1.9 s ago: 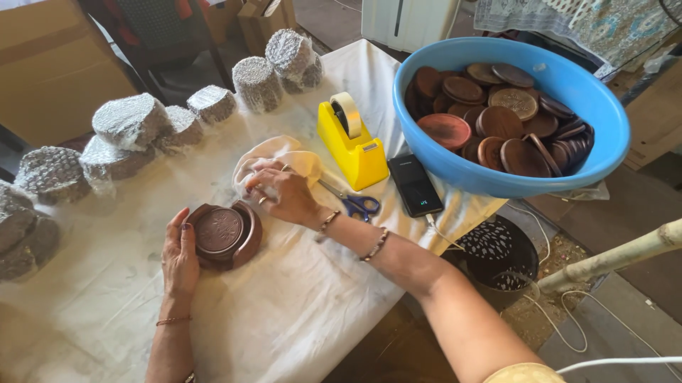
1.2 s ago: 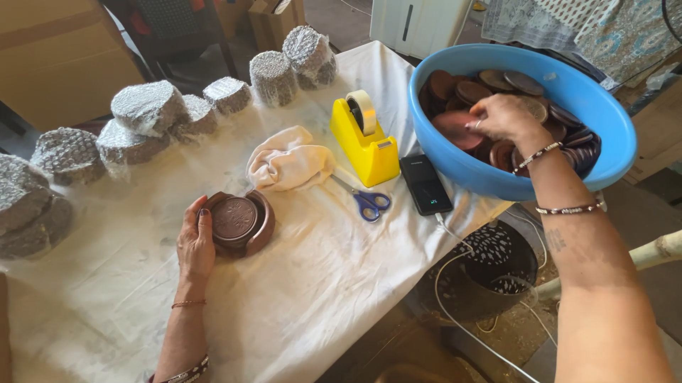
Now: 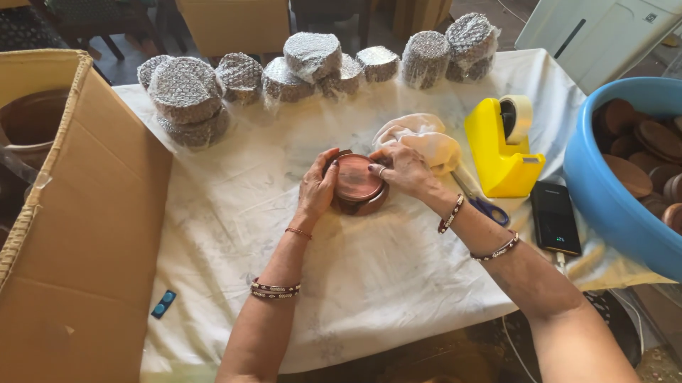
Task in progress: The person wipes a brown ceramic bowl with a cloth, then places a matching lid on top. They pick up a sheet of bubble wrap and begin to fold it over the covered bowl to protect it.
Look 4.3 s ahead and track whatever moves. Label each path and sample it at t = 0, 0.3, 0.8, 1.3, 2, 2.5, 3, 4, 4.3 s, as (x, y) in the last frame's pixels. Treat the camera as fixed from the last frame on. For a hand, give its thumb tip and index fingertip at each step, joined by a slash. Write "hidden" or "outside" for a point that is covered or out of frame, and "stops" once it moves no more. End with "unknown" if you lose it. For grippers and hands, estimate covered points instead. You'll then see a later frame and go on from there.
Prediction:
dark brown round bowl (coaster holder): (358, 186) (358, 185) (343, 185) stops
left hand: (335, 163)/(335, 149) (332, 158)/(336, 148) (312, 152)/(319, 142) (334, 207)/(311, 176) outside outside outside outside outside
right hand: (372, 170)/(371, 159) (381, 154)/(381, 151) (390, 149)/(380, 156) (387, 139)/(382, 148) (378, 139)/(381, 145) (379, 141)/(384, 147) (379, 140)/(383, 144) (375, 158)/(371, 155) outside/(209, 366)

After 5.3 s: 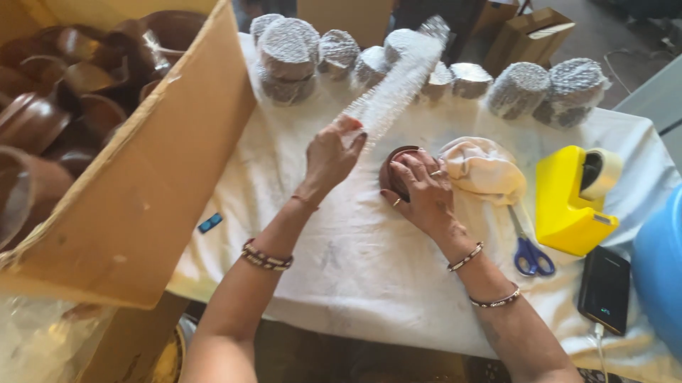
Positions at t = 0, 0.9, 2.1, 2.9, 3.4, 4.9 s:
reddish-brown round lid (coaster): (408, 168) (463, 157) stops
dark brown round bowl (coaster holder): (405, 176) (464, 162) stops
clear bubble wrap sheet: (392, 90) (423, 130) (415, 130) (401, 143) (400, 144) (403, 174)
left hand: (362, 134)/(356, 125) (410, 169)/(402, 167) (393, 162)/(394, 146) (359, 142)/(365, 137) (383, 158)/(402, 150) (398, 166)/(399, 165)
right hand: (386, 193)/(395, 164) (422, 174)/(425, 174) (426, 171)/(440, 149) (430, 175)/(424, 180) (425, 174)/(427, 183) (418, 179)/(430, 159)

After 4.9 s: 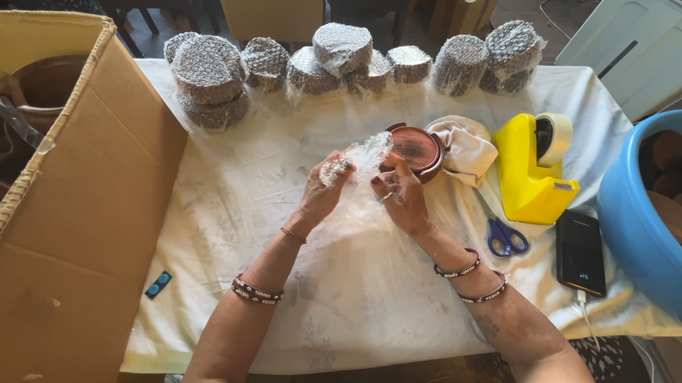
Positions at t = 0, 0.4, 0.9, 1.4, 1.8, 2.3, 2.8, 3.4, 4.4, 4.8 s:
clear bubble wrap sheet: (359, 176) (364, 191) (362, 196) (367, 181) (370, 186) (379, 167) (369, 170) (362, 179) (361, 182) (354, 181)
left hand: (353, 168)/(354, 167) (366, 180)/(362, 170) (369, 179)/(365, 181) (356, 170)/(357, 176) (363, 172)/(358, 180) (363, 171)/(361, 168) (351, 166)/(351, 174) (365, 178)/(368, 176) (365, 179)/(357, 171) (357, 169)/(350, 162)
right hand: (373, 179)/(382, 156) (372, 181)/(371, 172) (374, 177)/(377, 180) (366, 186)/(374, 155) (372, 184)/(374, 177) (386, 172)/(386, 163) (387, 171)/(386, 165) (375, 182)/(375, 171) (379, 183)/(380, 183) (369, 184)/(372, 167)

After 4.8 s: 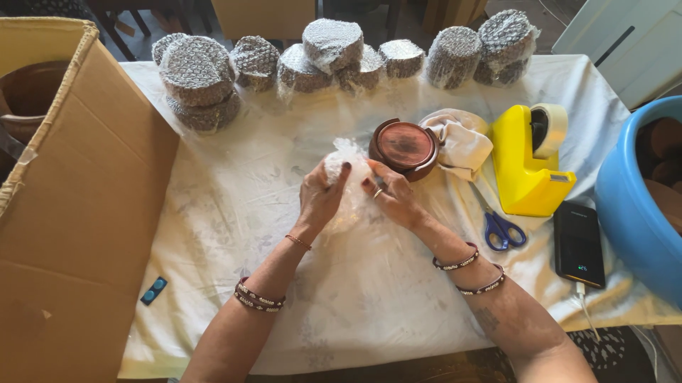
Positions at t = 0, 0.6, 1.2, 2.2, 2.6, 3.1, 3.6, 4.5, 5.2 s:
clear bubble wrap sheet: (348, 179) (362, 165) (364, 160) (364, 162) (368, 157) (356, 170) (368, 161) (360, 154) (352, 149)
left hand: (351, 167)/(344, 159) (360, 180)/(360, 171) (360, 180)/(359, 166) (350, 168)/(349, 166) (355, 172)/(351, 161) (335, 158)/(341, 159) (353, 167)/(348, 177) (351, 166)/(346, 179) (363, 180)/(358, 185)
right hand: (364, 181)/(367, 164) (386, 183)/(376, 168) (377, 172)/(378, 172) (367, 186)/(375, 196) (375, 174)/(381, 179) (365, 182)/(377, 187) (377, 180)/(377, 183) (369, 180)/(374, 184) (374, 173)/(370, 162)

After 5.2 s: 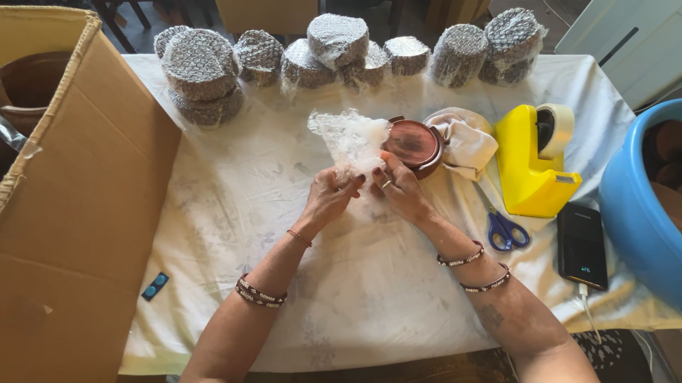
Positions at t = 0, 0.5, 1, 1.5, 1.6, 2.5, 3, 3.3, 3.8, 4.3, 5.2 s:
reddish-brown round lid (coaster): (410, 141) (410, 141) (410, 141) (408, 141) (414, 138) (430, 134) stops
dark brown round bowl (coaster holder): (411, 149) (411, 149) (411, 149) (408, 146) (412, 143) (427, 141) stops
clear bubble wrap sheet: (353, 146) (355, 149) (355, 142) (328, 134) (339, 133) (356, 154) (359, 156) (358, 175) (330, 167) (336, 183) (352, 190)
left hand: (364, 176)/(359, 181) (370, 180)/(364, 183) (348, 160)/(352, 164) (324, 148)/(328, 153) (332, 157)/(333, 152) (343, 160)/(338, 160) (328, 156)/(328, 153) (348, 169)/(349, 171) (280, 134)/(292, 146) (310, 148)/(322, 152) (344, 158)/(346, 158)
right hand: (376, 170)/(371, 159) (385, 175)/(383, 166) (370, 175)/(379, 164) (381, 174)/(368, 156) (393, 171)/(379, 152) (378, 176)/(380, 177) (404, 151)/(402, 145) (397, 151)/(388, 156) (380, 167)/(386, 166) (367, 178)/(372, 149) (377, 172)/(379, 173)

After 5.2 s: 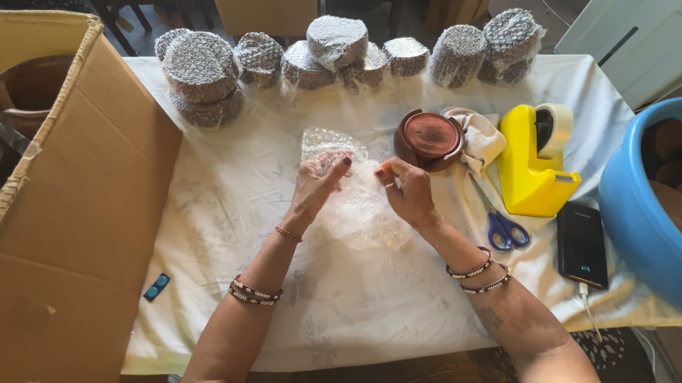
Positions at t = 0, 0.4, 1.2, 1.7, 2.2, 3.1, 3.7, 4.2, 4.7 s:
clear bubble wrap sheet: (355, 189) (357, 194) (362, 197) (365, 197) (371, 202) (360, 198) (377, 196) (375, 196) (328, 162)
left hand: (346, 157)/(349, 157) (357, 174)/(355, 169) (336, 161)/(321, 134) (357, 165)/(351, 166) (368, 175)/(356, 174) (362, 175)/(362, 154) (364, 167)/(354, 161) (369, 173)/(355, 159) (282, 128)/(287, 136)
right hand: (380, 171)/(382, 172) (364, 183)/(370, 152) (380, 169)/(378, 164) (380, 164)/(386, 162) (386, 166)/(387, 168) (362, 178)/(376, 163) (397, 154)/(396, 149) (391, 157)/(393, 167) (387, 162)/(383, 160)

